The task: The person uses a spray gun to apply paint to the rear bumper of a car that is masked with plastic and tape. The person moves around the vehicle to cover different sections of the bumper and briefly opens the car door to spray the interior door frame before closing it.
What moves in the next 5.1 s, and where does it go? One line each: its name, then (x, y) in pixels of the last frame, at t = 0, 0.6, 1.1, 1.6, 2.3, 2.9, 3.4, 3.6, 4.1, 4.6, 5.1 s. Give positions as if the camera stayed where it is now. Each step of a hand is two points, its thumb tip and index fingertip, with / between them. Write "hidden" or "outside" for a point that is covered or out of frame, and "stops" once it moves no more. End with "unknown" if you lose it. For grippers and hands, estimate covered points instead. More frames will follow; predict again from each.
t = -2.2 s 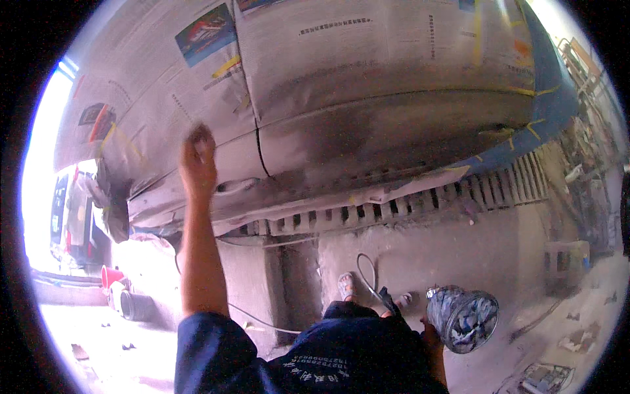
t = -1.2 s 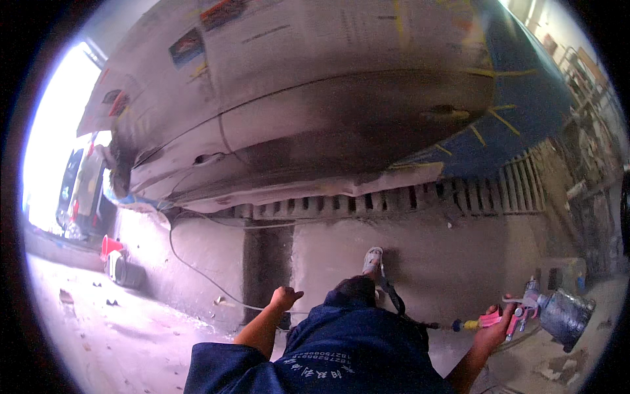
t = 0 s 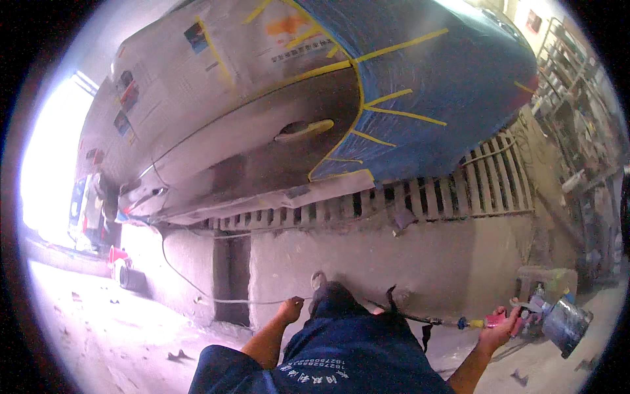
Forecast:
paint spray gun with cup: (546, 319) (572, 286) (579, 236) (583, 184) (582, 167) (596, 172) (610, 171) (612, 169) (611, 154) (618, 152) hidden
air hose: (404, 315) (454, 282) (484, 260) (532, 239) (530, 227) (552, 209) (582, 205) (585, 197) (588, 182) (596, 183) (604, 178)
left hand: (301, 305)/(303, 301) (347, 314)/(344, 308) (383, 272)/(381, 269) (438, 320)/(432, 317) (442, 306)/(434, 305) (476, 223)/(471, 221) (526, 211)/(521, 209) (538, 188)/(533, 187) (570, 160)/(569, 149) (578, 168)/(575, 162) (583, 166)/(580, 161)
right hand: (520, 305)/(516, 304) (551, 274)/(548, 270) (548, 239)/(553, 233) (566, 191)/(563, 190) (567, 173)/(563, 173) (582, 175)/(579, 175) (601, 173)/(597, 173) (602, 171)/(599, 171) (602, 158)/(599, 158) (613, 151)/(610, 150) (620, 151)/(618, 151)

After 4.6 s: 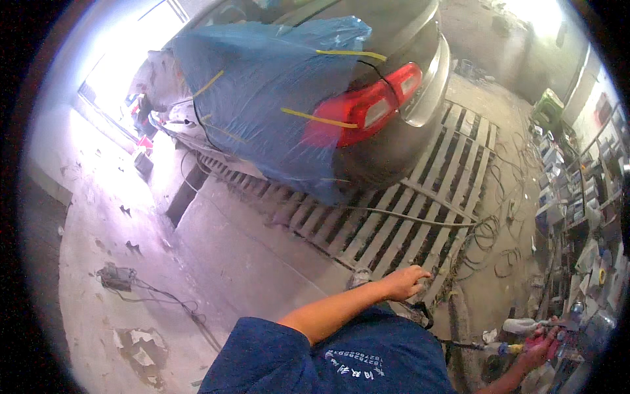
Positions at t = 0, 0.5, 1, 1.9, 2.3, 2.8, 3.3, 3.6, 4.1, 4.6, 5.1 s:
paint spray gun with cup: (571, 340) (578, 359) (573, 281) (604, 275) (594, 226) (571, 159) (560, 141) (542, 118) (545, 105) (560, 116) (553, 121)
air hose: (451, 343) (478, 352) (481, 308) (544, 266) (559, 227) (565, 197) (566, 164) (545, 135) (505, 168) stops
left hand: (419, 287)/(427, 275) (448, 296)/(455, 286) (462, 262)/(469, 251) (490, 216)/(489, 209) (557, 194)/(561, 180) (577, 175)/(578, 150) (563, 153)/(566, 148) (548, 120)/(544, 115) (543, 108)/(542, 94) (555, 124)/(555, 115) (548, 129)/(550, 122)
right hand: (558, 328)/(557, 321) (578, 341)/(575, 337) (547, 282)/(541, 284) (584, 263)/(584, 260) (575, 217)/(574, 215) (562, 184)/(566, 174) (565, 152)/(564, 145) (545, 127)/(546, 121) (551, 115)/(553, 118) (557, 109)/(565, 110) (551, 115)/(557, 114)

